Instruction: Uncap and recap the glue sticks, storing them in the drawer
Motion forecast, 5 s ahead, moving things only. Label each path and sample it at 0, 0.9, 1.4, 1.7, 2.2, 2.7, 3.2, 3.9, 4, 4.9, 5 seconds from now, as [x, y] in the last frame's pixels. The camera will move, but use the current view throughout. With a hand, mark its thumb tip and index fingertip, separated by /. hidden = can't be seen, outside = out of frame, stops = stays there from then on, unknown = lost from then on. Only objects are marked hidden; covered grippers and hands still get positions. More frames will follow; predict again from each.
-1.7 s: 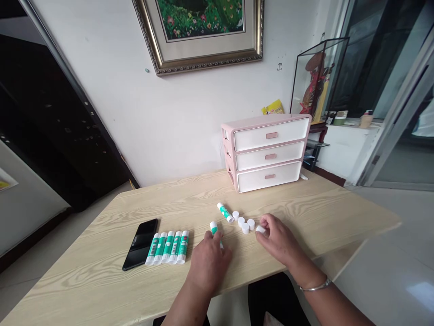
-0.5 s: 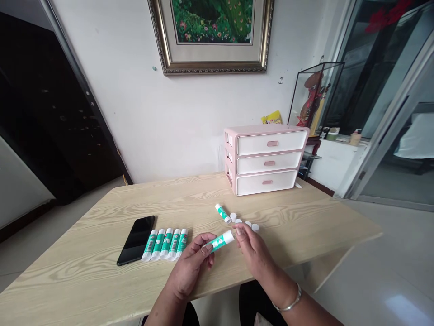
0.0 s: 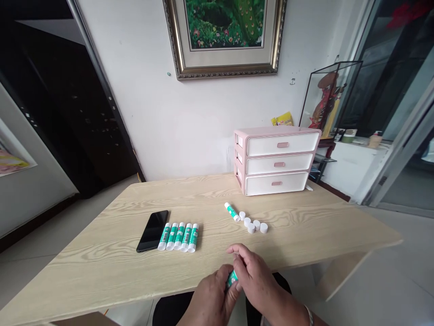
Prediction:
green and white glue stick: [233, 278] [210, 233] [204, 233] [202, 233] stops
green and white glue stick: [232, 212] [232, 212] [232, 212] [232, 212] [232, 212] [230, 209] [222, 212] [218, 267] [226, 276] [212, 291] [213, 270]
white glue stick cap: [254, 229] [279, 227] [272, 226] [270, 219] [257, 217] stops
white glue stick cap: [227, 206] [227, 206] [227, 206] [227, 206] [227, 206] [227, 205] [218, 208] [222, 258] [230, 264] [280, 238] [278, 226]
left hand: [242, 284]/[244, 276] [208, 239]/[210, 230] [204, 238]/[204, 233] [204, 238]/[204, 237] [203, 239]/[204, 234] [210, 242]/[213, 243] [213, 239]/[219, 241] [227, 272]/[225, 262] [234, 288]/[233, 271] [216, 293]/[219, 284] [215, 274]/[214, 260]
right hand: [235, 259]/[226, 256] [280, 219]/[278, 218] [272, 225]/[270, 217] [271, 217]/[268, 211] [258, 216]/[252, 213] [233, 211]/[233, 211] [227, 217]/[222, 207] [232, 255]/[226, 248] [227, 261]/[223, 258] [281, 225]/[276, 223] [279, 215]/[278, 215]

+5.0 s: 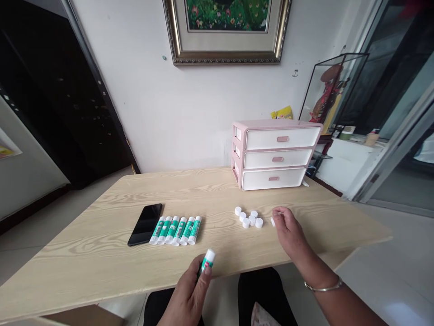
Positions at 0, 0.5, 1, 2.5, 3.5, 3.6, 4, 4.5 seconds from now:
green and white glue stick: [206, 264] [209, 228] [203, 227] [199, 228] stops
white glue stick cap: [273, 221] [252, 203] [245, 210] hidden hidden hidden hidden hidden
left hand: [208, 269]/[208, 254] [208, 235]/[208, 227] [204, 233]/[204, 231] [169, 192]/[180, 219] [169, 190]/[180, 217] [168, 191]/[180, 218] [169, 198]/[181, 227] [164, 186]/[178, 217]
right hand: [275, 211]/[274, 210] [250, 205]/[251, 203] [245, 209]/[243, 211] [230, 183]/[226, 210] [230, 181]/[226, 206] [230, 181]/[226, 207] [226, 186]/[224, 214] [223, 175]/[220, 204]

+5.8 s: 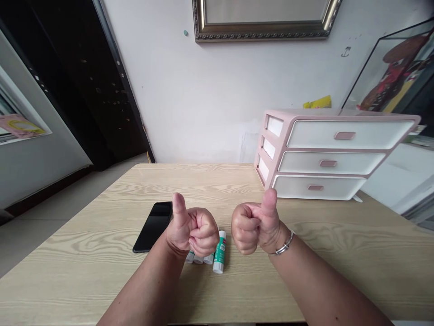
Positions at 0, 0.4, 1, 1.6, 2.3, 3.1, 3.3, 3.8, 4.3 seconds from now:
green and white glue stick: [220, 252] [220, 252] [219, 247] [226, 251] [240, 264] [244, 266] [243, 267] stops
white glue stick cap: hidden hidden [283, 249] [286, 252] [277, 244] [271, 259] [271, 262] [261, 267] [256, 264]
left hand: [173, 191]/[189, 231] [209, 205]/[199, 230] [219, 255]/[214, 252] [225, 255]/[220, 254] [242, 267]/[238, 266] [254, 274]/[252, 260] [254, 277]/[253, 263] [260, 284]/[261, 270] [259, 281]/[257, 267]
right hand: [272, 184]/[257, 222] [247, 195]/[253, 225] [273, 270]/[283, 286] [286, 262]/[282, 265] [277, 250]/[275, 240] [277, 260]/[270, 249] [278, 264]/[270, 253] [270, 269]/[261, 255] [264, 277]/[257, 251]

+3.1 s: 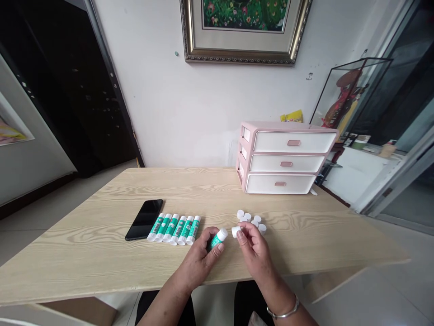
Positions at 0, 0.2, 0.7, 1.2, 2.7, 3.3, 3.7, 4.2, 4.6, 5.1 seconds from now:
green and white glue stick: [216, 240] [216, 241] [219, 243] [217, 242] [198, 250] [195, 248] [209, 230] [216, 220] [219, 223] [217, 225]
white glue stick cap: [236, 232] [234, 232] [228, 237] [225, 235] [200, 241] [196, 238] [213, 220] [218, 213] stops
left hand: [222, 243]/[223, 236] [223, 245]/[224, 239] [226, 249]/[229, 242] [225, 246]/[227, 240] [202, 236]/[205, 258] [197, 231]/[201, 252] [212, 236]/[212, 224] [215, 228]/[217, 216] [221, 227]/[218, 220] [199, 229]/[197, 229]
right hand: [240, 232]/[237, 227] [239, 233]/[235, 227] [234, 238]/[229, 230] [230, 245]/[225, 226] [233, 241]/[228, 237] [234, 240]/[229, 237] [247, 228]/[245, 222] [244, 227]/[240, 217] [241, 228]/[237, 221] [238, 229]/[234, 224]

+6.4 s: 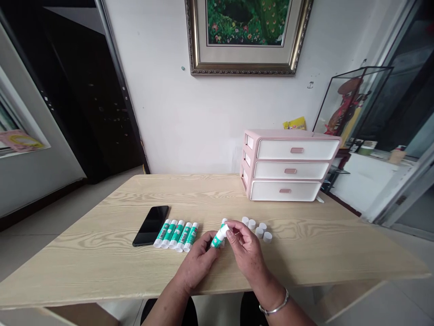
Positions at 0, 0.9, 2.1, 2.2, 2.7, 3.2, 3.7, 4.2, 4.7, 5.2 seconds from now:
green and white glue stick: [218, 239] [204, 251] [209, 229] [209, 227] [218, 229] [239, 242] stops
green and white glue stick: [191, 236] [191, 236] [191, 236] [191, 236] [191, 236] [196, 233] [200, 231] [213, 230] [220, 241] [219, 238]
white glue stick cap: [267, 236] [267, 236] [267, 236] [267, 236] [267, 236] [268, 236] [265, 237] [261, 231] [245, 232] [227, 230]
white glue stick cap: [224, 229] [207, 239] [211, 221] [210, 219] [218, 221] [240, 227] stops
left hand: [220, 249]/[224, 240] [206, 232]/[212, 253] [210, 230]/[207, 221] [209, 229]/[207, 218] [218, 230]/[217, 224] [200, 228]/[199, 228] [197, 232]/[194, 234] [215, 231]/[212, 230] [224, 238]/[223, 231] [223, 242]/[226, 236]
right hand: [228, 231]/[226, 225] [232, 241]/[228, 235] [264, 234]/[264, 225] [264, 234]/[264, 226] [265, 236]/[264, 228] [266, 236]/[263, 227] [265, 238]/[262, 229] [260, 233]/[258, 227] [247, 231]/[245, 226] [232, 231]/[230, 224]

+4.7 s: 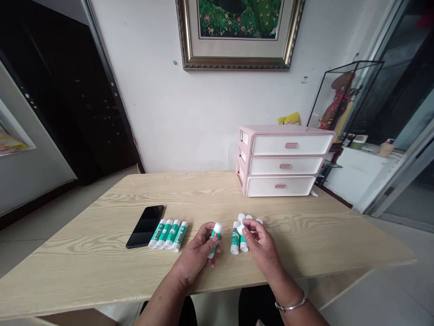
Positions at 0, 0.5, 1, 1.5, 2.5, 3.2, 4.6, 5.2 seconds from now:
green and white glue stick: [214, 241] [215, 237] [214, 238] [207, 246] [204, 229] [215, 232] [211, 228] [211, 228]
green and white glue stick: [180, 235] [180, 235] [180, 235] [180, 235] [180, 235] [180, 235] [186, 229] [208, 234]
white glue stick cap: [241, 229] [223, 228] [222, 231] [213, 236] [208, 221] [217, 223] stops
white glue stick cap: [259, 221] [259, 221] [259, 221] [259, 221] [259, 221] [255, 225] [253, 222] [222, 224]
left hand: [220, 236]/[219, 229] [219, 240]/[222, 233] [220, 243]/[224, 240] [211, 235]/[216, 252] [208, 227]/[209, 231] [217, 236]/[215, 227] [187, 231]/[184, 231] [213, 238]/[214, 234]
right hand: [243, 227]/[241, 223] [228, 228]/[226, 222] [226, 231]/[224, 226] [223, 244]/[220, 233] [262, 225]/[258, 215] [257, 228]/[250, 219] [254, 222]/[252, 215] [227, 228]/[224, 219]

